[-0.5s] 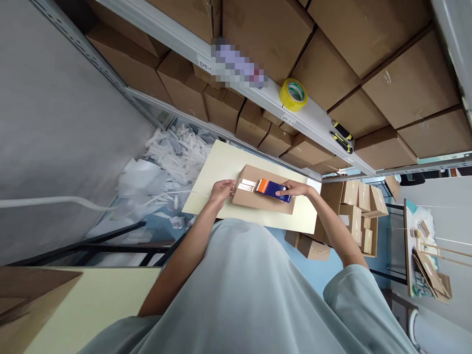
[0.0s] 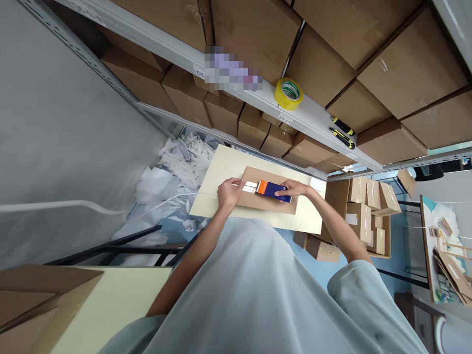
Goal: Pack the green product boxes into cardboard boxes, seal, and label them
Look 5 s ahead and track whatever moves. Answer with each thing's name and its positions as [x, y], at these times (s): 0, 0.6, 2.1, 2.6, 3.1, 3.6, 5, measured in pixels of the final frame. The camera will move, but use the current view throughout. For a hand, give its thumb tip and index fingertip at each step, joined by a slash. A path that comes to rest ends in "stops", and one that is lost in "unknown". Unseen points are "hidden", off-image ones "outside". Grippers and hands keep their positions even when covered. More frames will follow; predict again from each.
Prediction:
orange and blue tape dispenser: [274, 191] [303, 198] [314, 207] [325, 136] [314, 113] [315, 117] [315, 117]
left hand: [243, 182]/[240, 182] [250, 184]/[245, 183] [252, 185]/[246, 179] [318, 155]/[327, 144] [300, 143]/[308, 130] [249, 186]/[240, 173] [263, 201]/[262, 188]
right hand: [274, 197]/[281, 198] [308, 206]/[309, 207] [311, 211]/[310, 209] [326, 153]/[324, 149] [316, 123]/[316, 120] [307, 193]/[308, 183] [294, 205]/[297, 195]

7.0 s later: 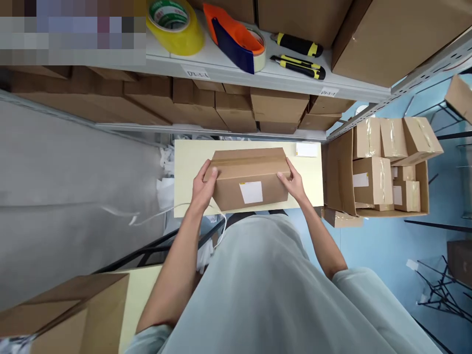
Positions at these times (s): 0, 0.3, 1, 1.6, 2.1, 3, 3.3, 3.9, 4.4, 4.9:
white shipping label: [307, 149] [307, 149] [307, 149] [306, 148] [316, 145] [333, 168] [331, 150] [244, 177] [184, 197] [197, 172]
left hand: [217, 167]/[209, 160] [215, 145]/[215, 156] [276, 157]/[258, 134] [304, 165]/[294, 150] [311, 167]/[308, 150] [326, 162]/[319, 147] [327, 149]/[323, 158] [234, 175]/[236, 178] [154, 176]/[186, 175] [176, 205]/[190, 199]
right hand: [277, 170]/[285, 156] [274, 150]/[280, 146] [283, 147]/[283, 145] [299, 157]/[294, 155] [320, 148]/[318, 150] [341, 165]/[333, 165] [324, 158]/[319, 160] [249, 173]/[256, 165] [186, 195]/[213, 196] [193, 174]/[217, 179]

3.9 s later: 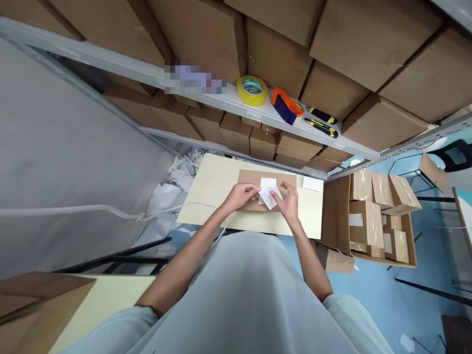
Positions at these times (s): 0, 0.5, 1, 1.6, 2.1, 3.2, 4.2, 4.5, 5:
white shipping label: [270, 193] [228, 197] [246, 179] [257, 177] [260, 190] [259, 187] [265, 192] [270, 191] [270, 193]
left hand: [264, 189]/[260, 193] [217, 176]/[228, 181] [225, 201]/[230, 200] [250, 193]/[249, 195] [258, 194]/[258, 196] [130, 120]/[86, 110] [266, 192]/[259, 194] [268, 193]/[262, 193] [263, 193]/[259, 196]
right hand: [273, 191]/[277, 186] [231, 195]/[244, 203] [247, 180]/[254, 189] [261, 178]/[266, 182] [260, 191]/[259, 193] [267, 186]/[270, 191] [261, 206]/[259, 209] [264, 209]/[263, 211] [278, 196]/[277, 198]

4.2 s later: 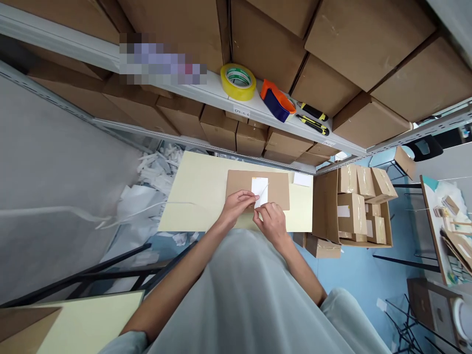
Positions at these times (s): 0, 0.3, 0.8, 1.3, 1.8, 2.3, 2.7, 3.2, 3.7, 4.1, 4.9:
white shipping label: [260, 196] [290, 191] [299, 195] [277, 196] [244, 209] [264, 200] [270, 192] [270, 190] [270, 191] [269, 193] [264, 191]
left hand: [262, 197]/[253, 197] [264, 196]/[256, 196] [260, 197]/[254, 200] [254, 198]/[251, 200] [245, 202]/[247, 197] [252, 200]/[249, 204] [251, 193]/[251, 198] [251, 194]/[251, 197] [251, 193]/[250, 198] [251, 193]/[249, 197] [256, 195]/[258, 181]
right hand: [257, 210]/[255, 213] [260, 212]/[258, 214] [274, 198]/[272, 200] [272, 198]/[271, 201] [251, 218]/[249, 221] [270, 197]/[269, 200] [270, 192]/[269, 194] [269, 191]/[267, 193] [269, 192]/[267, 194] [270, 194]/[268, 194] [262, 196]/[262, 183]

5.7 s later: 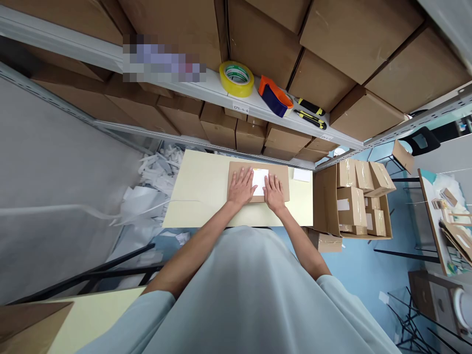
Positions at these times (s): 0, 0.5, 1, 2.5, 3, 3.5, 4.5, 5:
left hand: [256, 185]/[254, 171] [260, 186]/[268, 176] [261, 186]/[268, 178] [265, 191]/[272, 180] [266, 190]/[273, 182] [268, 188]/[275, 182] [257, 192]/[259, 179] [239, 181]/[233, 169]
right hand: [264, 187]/[265, 176] [254, 188]/[252, 181] [255, 190]/[252, 186] [262, 190]/[261, 193] [267, 187]/[267, 191] [266, 192]/[263, 191] [264, 193]/[264, 181] [277, 183]/[283, 174]

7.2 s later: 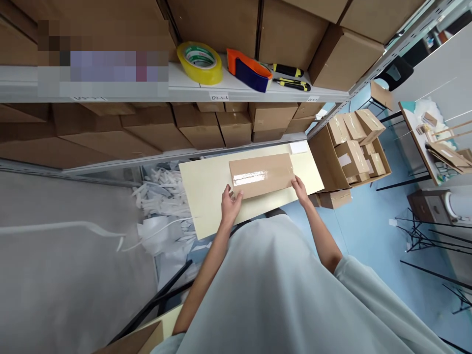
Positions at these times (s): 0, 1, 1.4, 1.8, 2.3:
cardboard box: [262, 175] [281, 180] [298, 182] [333, 187] [367, 230]
white shipping label: hidden [295, 196] [316, 196] hidden hidden
right hand: [292, 178]/[290, 175] [302, 176]/[298, 168] [314, 178]/[309, 168] [349, 196]/[344, 191] [383, 253]/[379, 252]

